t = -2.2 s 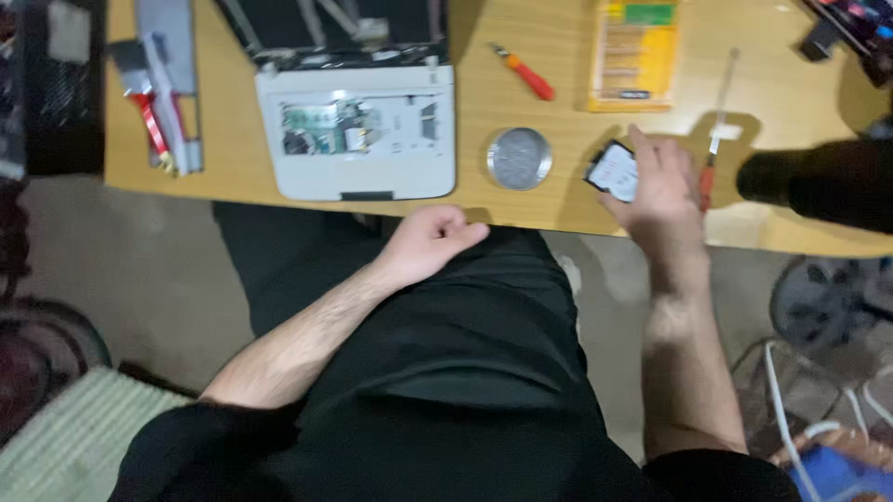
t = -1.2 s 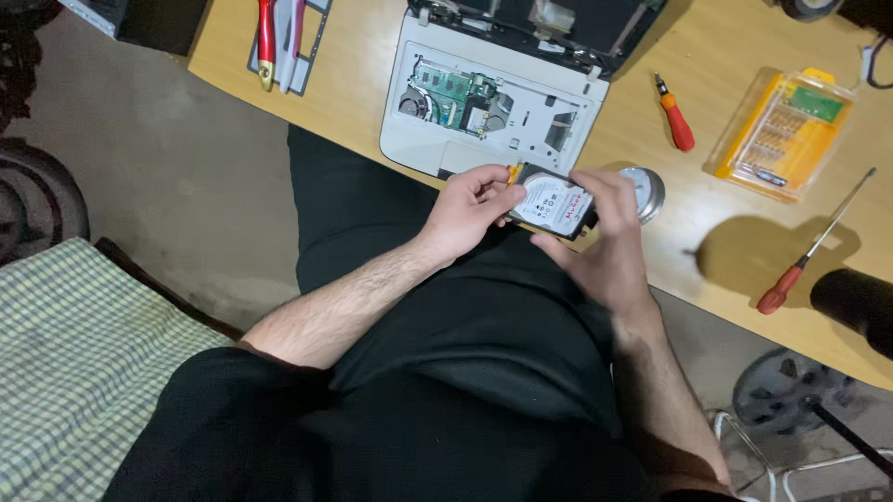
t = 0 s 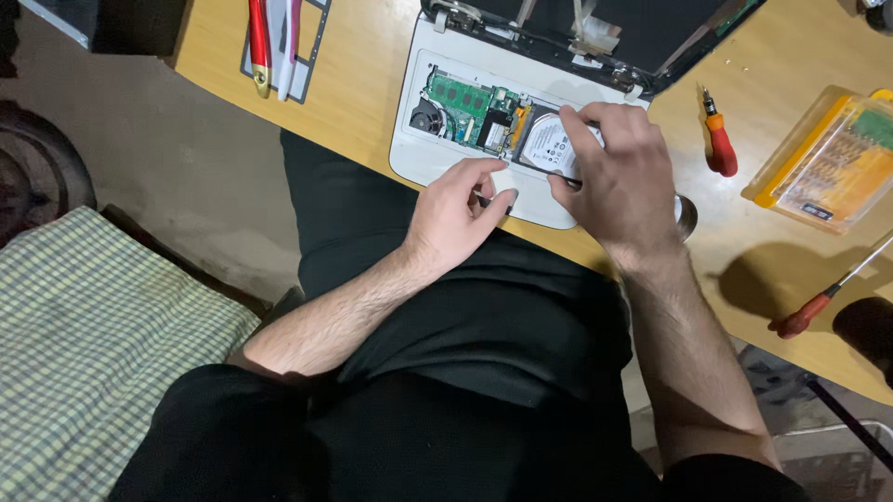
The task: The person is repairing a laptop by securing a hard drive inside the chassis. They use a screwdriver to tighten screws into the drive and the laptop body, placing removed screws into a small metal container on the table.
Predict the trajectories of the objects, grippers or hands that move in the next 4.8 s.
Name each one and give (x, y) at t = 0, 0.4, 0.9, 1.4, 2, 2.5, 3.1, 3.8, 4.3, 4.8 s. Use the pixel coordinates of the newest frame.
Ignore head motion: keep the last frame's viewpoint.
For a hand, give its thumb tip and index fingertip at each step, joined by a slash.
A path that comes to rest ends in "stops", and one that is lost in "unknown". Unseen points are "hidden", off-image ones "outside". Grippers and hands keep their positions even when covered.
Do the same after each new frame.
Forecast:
short red-orange screwdriver: (719, 135) (719, 135) (719, 135) (719, 135) (719, 135) (719, 135) (719, 135) (780, 208) (725, 264) (735, 253)
left hand: (507, 194)/(502, 168) (503, 195)/(501, 169) (503, 197)/(500, 169) (521, 191)/(526, 171) (564, 223)/(568, 156) (563, 222)/(570, 156) (555, 220)/(575, 161) (582, 207)/(583, 167) (648, 257)/(692, 199) (632, 264)/(677, 166)
right hand: (562, 172)/(561, 109) (559, 169)/(558, 108) (558, 168)/(558, 109) (622, 166)/(641, 153) (587, 161)/(595, 173) (594, 163)/(598, 176) (600, 176)/(613, 174) (767, 216)/(797, 188) (741, 253)/(744, 258) (725, 237)/(727, 241)

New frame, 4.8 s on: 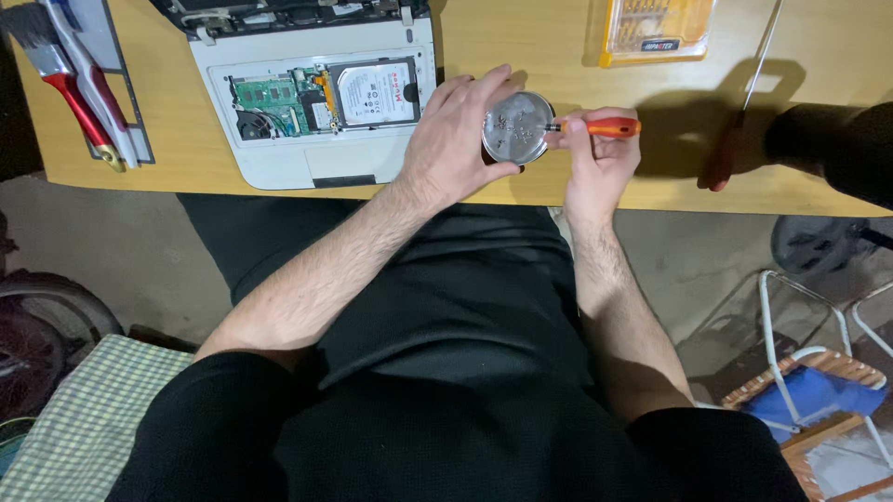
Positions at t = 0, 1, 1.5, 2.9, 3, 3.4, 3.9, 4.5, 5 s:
short red-orange screwdriver: (592, 127) (555, 138) (576, 125) (586, 129) (584, 132) (565, 129) (555, 129) (561, 113) (467, 61)
left hand: (522, 183)/(503, 69) (516, 180)/(510, 79) (520, 185)/(511, 83) (501, 123)/(491, 119) (505, 122)/(497, 124) (500, 121)/(490, 130) (495, 123)/(483, 131) (483, 132)/(473, 121) (443, 140)/(414, 93)
right hand: (575, 116)/(583, 119) (534, 132)/(549, 128) (555, 120)/(573, 116) (567, 119)/(584, 119) (564, 123)/(585, 122) (540, 125)/(563, 120) (526, 128)/(552, 122) (537, 102)/(553, 100) (444, 73)/(457, 52)

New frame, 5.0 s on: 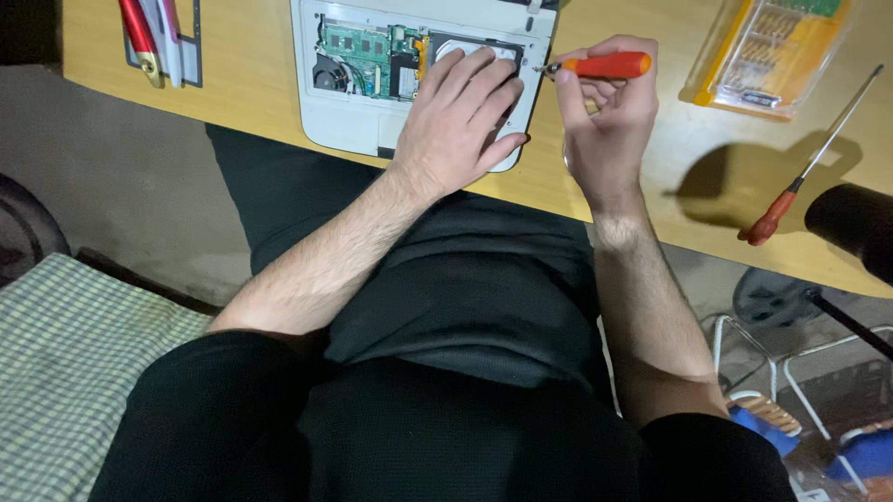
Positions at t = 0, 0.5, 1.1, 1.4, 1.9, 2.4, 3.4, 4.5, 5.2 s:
short red-orange screwdriver: (596, 66) (577, 55) (564, 54) (556, 51) (558, 59) (551, 55) (546, 53) (537, 49) (539, 55)
left hand: (528, 137)/(517, 82) (525, 134)/(516, 79) (524, 133)/(522, 71) stops
right hand: (563, 70)/(591, 54) (547, 59)/(570, 46) (540, 66)/(554, 44) (535, 50)/(543, 42) (554, 67)/(561, 46) (526, 54)/(560, 39) (561, 57)/(552, 38) (538, 48)/(540, 37) (516, 42)/(574, 35)

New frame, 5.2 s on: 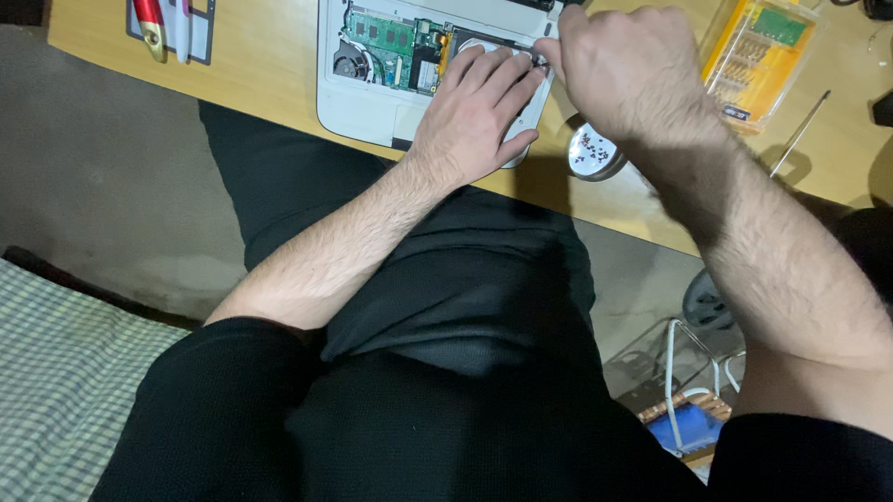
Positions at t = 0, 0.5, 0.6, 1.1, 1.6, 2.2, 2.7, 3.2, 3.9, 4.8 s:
right hand: (537, 44)/(590, 42) (550, 58)/(584, 29) (539, 37)/(602, 51) (549, 40)/outside (541, 55)/(590, 26) (567, 51)/(591, 36) (551, 44)/(603, 65) (553, 36)/(608, 46) (546, 43)/(590, 59) (551, 44)/(587, 68)

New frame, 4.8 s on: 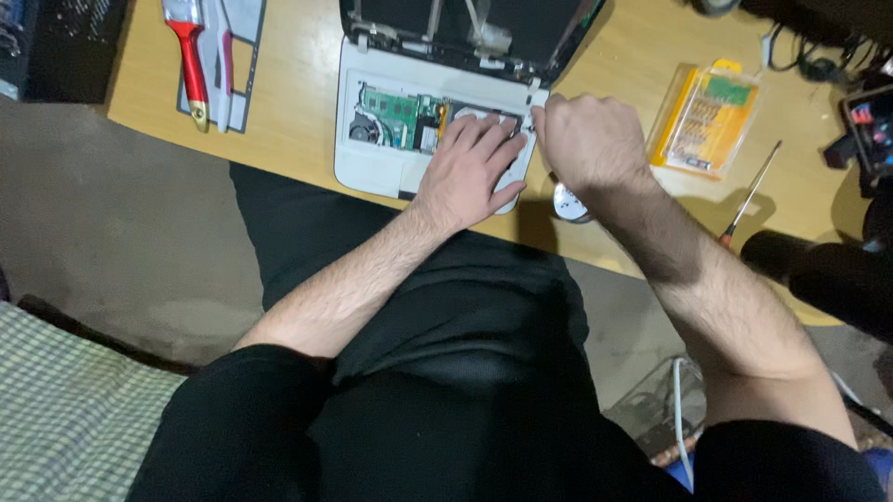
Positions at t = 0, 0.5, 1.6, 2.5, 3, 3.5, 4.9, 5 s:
short red-orange screwdriver: hidden hidden (639, 221) (606, 217) (617, 214) (605, 212) (634, 213) (633, 216)
left hand: (522, 185)/(524, 136) (523, 182)/(523, 136) (502, 199)/(513, 160) (491, 205)/(507, 160) (492, 208)/(512, 157) (491, 208)/(512, 157) (577, 195)/(573, 187) (574, 195)/(569, 187)
right hand: (530, 109)/(563, 128) (535, 115)/(547, 122) (623, 208)/(641, 214) (587, 203)/(602, 207) (595, 201)/(613, 206) (585, 201)/(601, 200) (620, 203)/(633, 208) (618, 207)/(631, 209)

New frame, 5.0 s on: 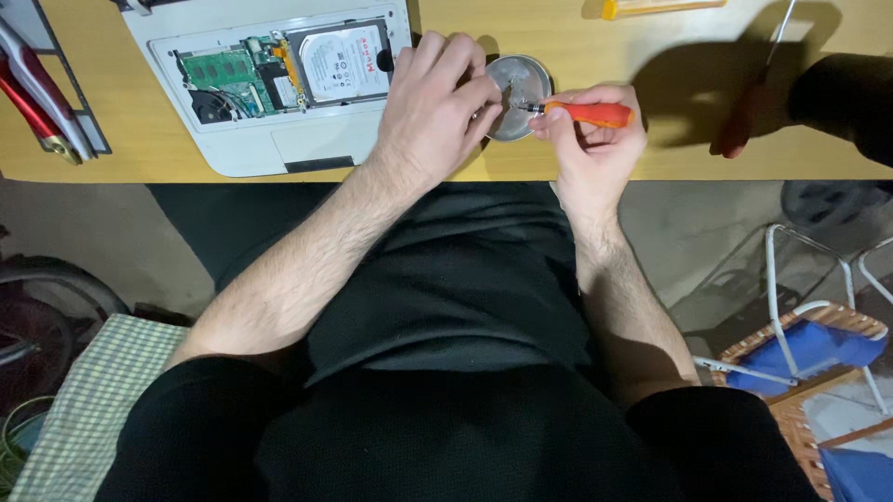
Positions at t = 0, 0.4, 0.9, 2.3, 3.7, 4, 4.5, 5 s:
short red-orange screwdriver: (578, 113) (552, 128) (555, 124) (571, 121) (444, 88) (434, 80) (432, 78) (432, 94)
left hand: (499, 104)/(485, 96) (455, 110)/(449, 107) (475, 134)/(456, 126) (503, 121)/(490, 119) (411, 139)/(392, 99) (411, 137)/(391, 91) stops
right hand: (555, 105)/(572, 103) (523, 124)/(540, 119) (527, 122)/(545, 115) (542, 113)/(562, 114) (415, 87)/(435, 77) (405, 79)/(425, 70) (404, 76)/(424, 68) (404, 90)/(420, 80)

